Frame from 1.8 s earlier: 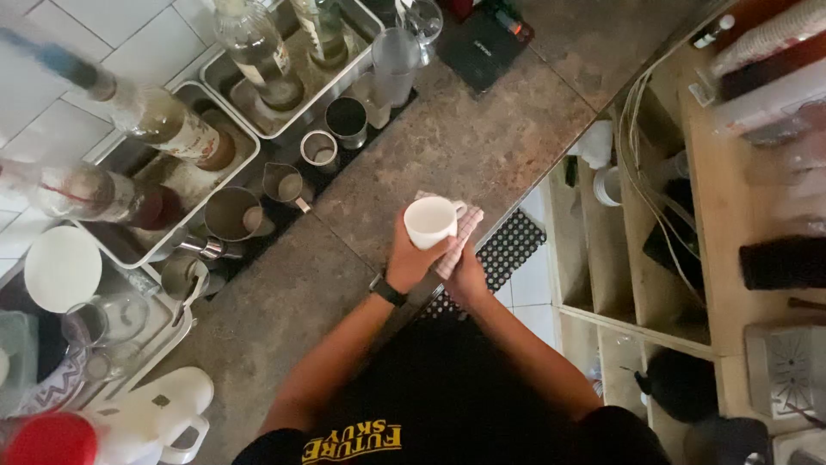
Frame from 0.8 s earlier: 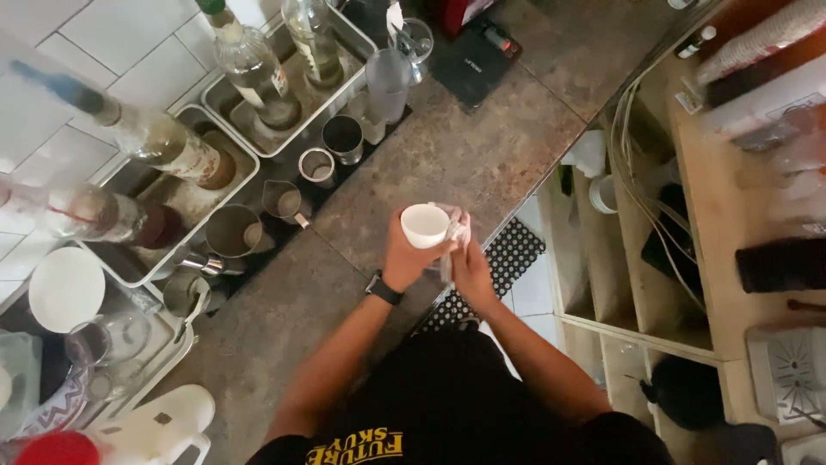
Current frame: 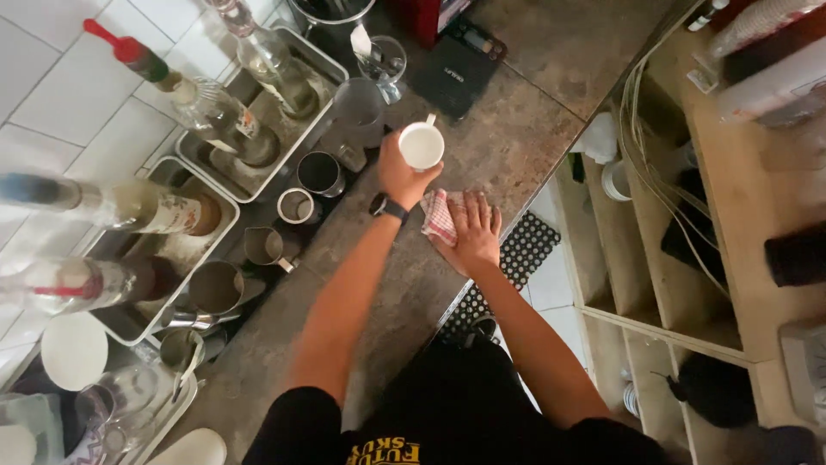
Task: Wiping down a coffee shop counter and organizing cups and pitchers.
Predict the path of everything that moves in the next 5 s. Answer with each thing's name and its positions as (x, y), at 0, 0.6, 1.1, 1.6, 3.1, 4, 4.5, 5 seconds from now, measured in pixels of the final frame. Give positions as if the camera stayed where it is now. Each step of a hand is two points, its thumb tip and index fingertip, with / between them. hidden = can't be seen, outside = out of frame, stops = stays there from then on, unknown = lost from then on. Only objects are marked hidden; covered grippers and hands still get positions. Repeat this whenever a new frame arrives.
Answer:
white ceramic cup: (421, 146) (422, 127) (423, 123) (410, 118) stops
red and white checkered cloth: (444, 217) (442, 216) (444, 216) (443, 217) (434, 237) (441, 229) (466, 186) (533, 106)
left hand: (443, 167)/(411, 131) (438, 147)/(407, 109) (438, 142)/(407, 100) (441, 192)/(413, 164) (400, 285)/(387, 269) (407, 281)/(390, 263) (406, 273)/(387, 256) (443, 189)/(409, 174)
right hand: (431, 239)/(448, 200) (431, 237)/(446, 201) (431, 237)/(448, 200) (432, 246)/(448, 200) (426, 251)/(426, 224) (417, 264)/(425, 229) (447, 198)/(453, 168) (505, 124)/(523, 84)

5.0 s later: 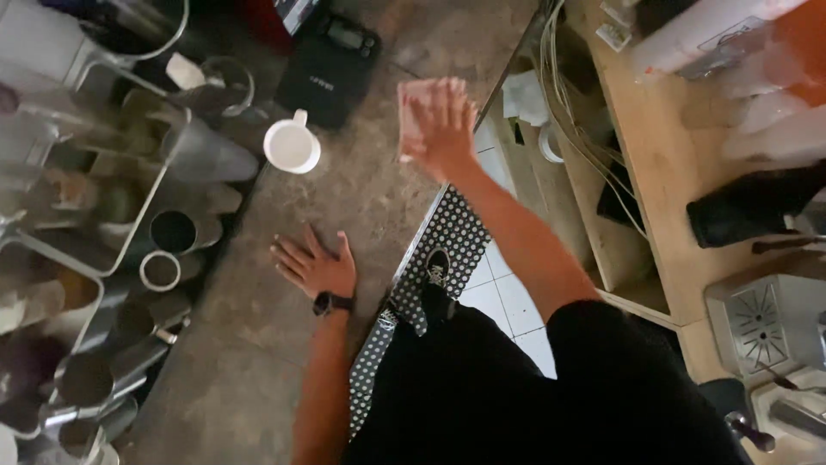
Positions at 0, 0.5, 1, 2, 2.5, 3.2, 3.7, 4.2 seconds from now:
red and white checkered cloth: (430, 118) (444, 76) (460, 33) (464, 87) (489, 76) (449, 194) (434, 95) (458, 37)
left hand: (342, 234)/(302, 222) (354, 227)/(304, 213) (351, 224)/(302, 207) (341, 222)/(306, 205) (341, 218)/(308, 210) (347, 223)/(310, 211) (339, 228)/(305, 216) (340, 230)/(303, 218)
right hand: (402, 142)/(414, 93) (451, 20)/(464, 21) (453, 39)/(457, 5) (440, 106)/(454, 64) (493, 87)/(510, 59) (411, 199)/(466, 177) (423, 136)/(422, 85) (446, 80)/(436, 32)

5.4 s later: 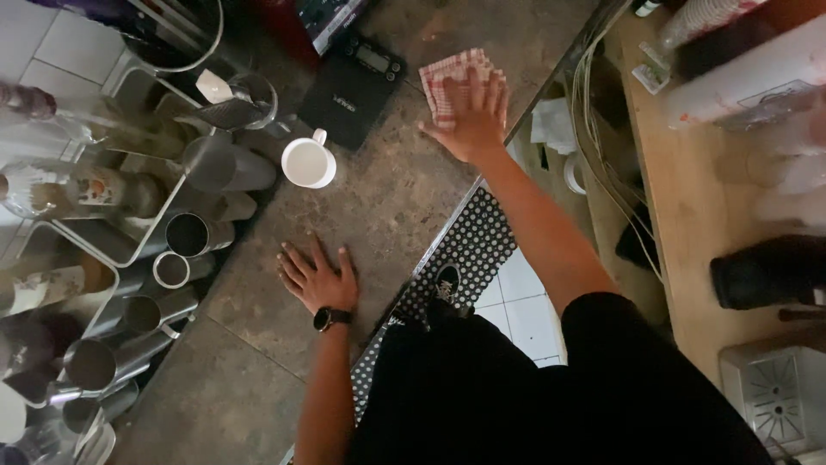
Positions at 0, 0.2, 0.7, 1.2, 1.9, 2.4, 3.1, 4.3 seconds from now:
red and white checkered cloth: (458, 87) (465, 92) (475, 116) (457, 154) (428, 200) (329, 338) (290, 345) (274, 320)
left hand: (345, 248)/(313, 236) (347, 249)/(314, 234) (347, 253)/(310, 238) (345, 256)/(312, 242) (320, 290)/(303, 273) (271, 382)/(236, 364) (268, 392)/(220, 375) (265, 395)/(217, 379)
right hand: (429, 127)/(448, 77) (436, 95)/(463, 60) (452, 133)/(447, 99) (440, 174)/(435, 154) (413, 213)/(406, 192) (322, 361)/(305, 339) (284, 370)/(262, 347) (268, 338)/(246, 319)

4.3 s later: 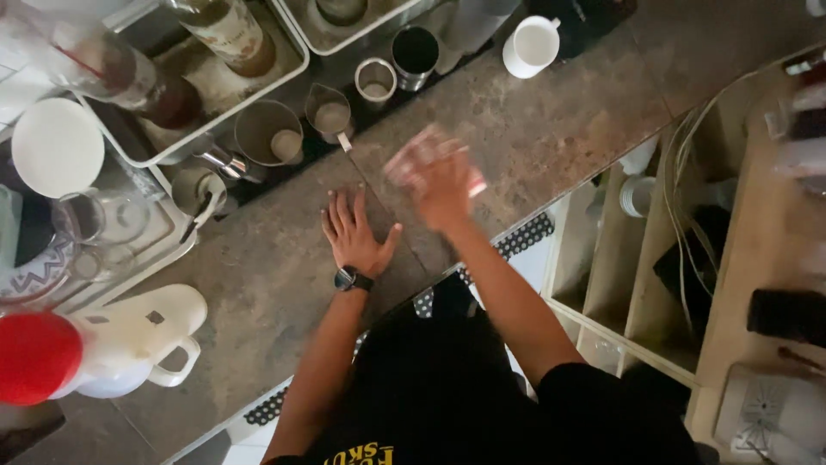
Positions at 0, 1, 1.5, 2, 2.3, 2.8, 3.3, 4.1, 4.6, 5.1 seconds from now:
red and white checkered cloth: (430, 164) (459, 201) (581, 152) (517, 178) (650, 105) (591, 129) (684, 99) (696, 115) (595, 156) (680, 111)
left hand: (403, 225)/(361, 189) (397, 211)/(372, 187) (401, 207)/(377, 181) (413, 206)/(387, 179) (419, 199)/(396, 175) (526, 149)/(499, 117) (529, 139)/(520, 106) stops
right hand: (409, 182)/(408, 149) (438, 220)/(443, 194) (555, 158)/(577, 134) (502, 198)/(499, 176) (631, 100)/(645, 80) (573, 143)/(573, 115) (606, 86)/(632, 79) (625, 90)/(664, 69) (581, 150)/(603, 148) (656, 112)/(694, 105)

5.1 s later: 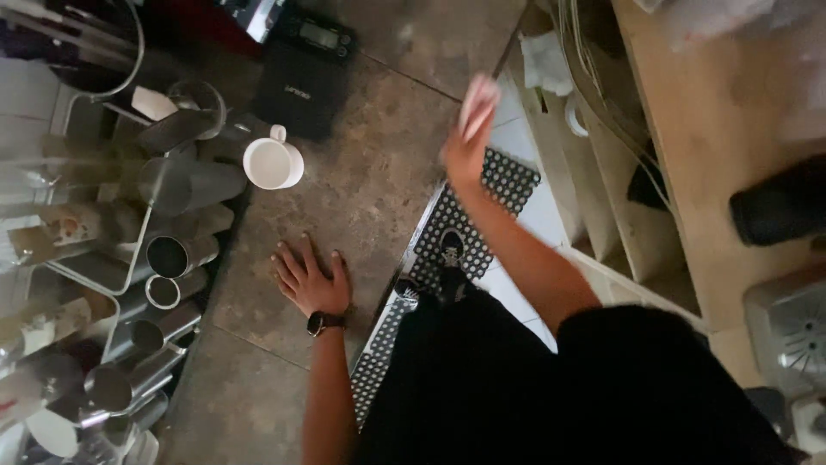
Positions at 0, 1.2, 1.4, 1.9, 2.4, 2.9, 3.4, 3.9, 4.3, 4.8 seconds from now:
red and white checkered cloth: (478, 106) (379, 206) (442, 63) (372, 246) (398, 165) (317, 300) (286, 358) (313, 250) (297, 365) (298, 248)
left hand: (339, 255)/(304, 236) (331, 250)/(304, 231) (331, 251)/(306, 240) (333, 254)/(300, 237) (355, 318)/(326, 293) (340, 316)/(316, 287) (330, 354)/(293, 335) (359, 269)/(331, 237) (342, 362)/(307, 341) (344, 253)/(309, 224)
right hand: (455, 122)/(485, 91) (362, 239)/(347, 194) (423, 96)/(420, 55) (364, 278)/(338, 257) (368, 195)/(370, 152) (364, 246)/(372, 214) (377, 236)/(380, 204) (392, 227)/(389, 200) stops

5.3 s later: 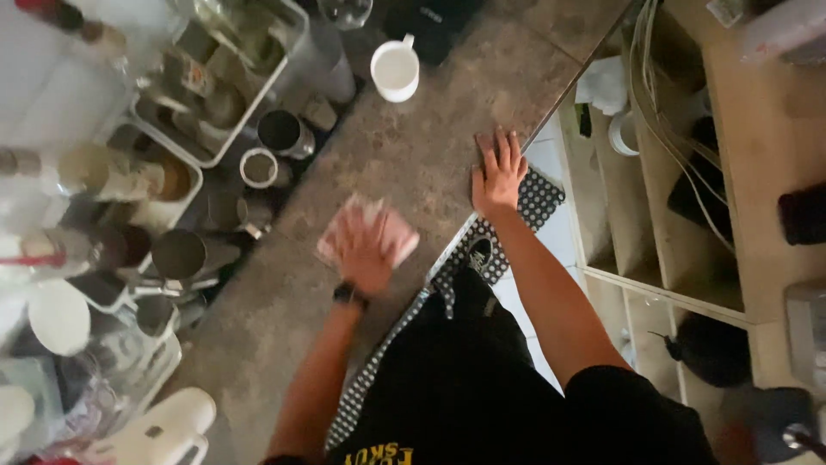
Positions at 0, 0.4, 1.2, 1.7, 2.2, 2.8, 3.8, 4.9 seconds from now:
red and white checkered cloth: (368, 234) (416, 228) (433, 152) (471, 166) (544, 83) (607, 14) (555, 174) (541, 214)
left hand: (401, 240)/(389, 208) (448, 252)/(445, 214) (471, 176)/(464, 136) (464, 134)/(462, 126) (518, 133)/(491, 93) (537, 131)/(502, 86) (520, 173)/(505, 157) (550, 256)/(561, 221)
right hand: (474, 168)/(477, 135) (476, 164)/(478, 133) (488, 165)/(488, 140) (460, 183)/(483, 135) (548, 78)/(573, 44) (578, 31)/(640, 15) (623, 155)/(627, 123) (577, 213)/(536, 208)

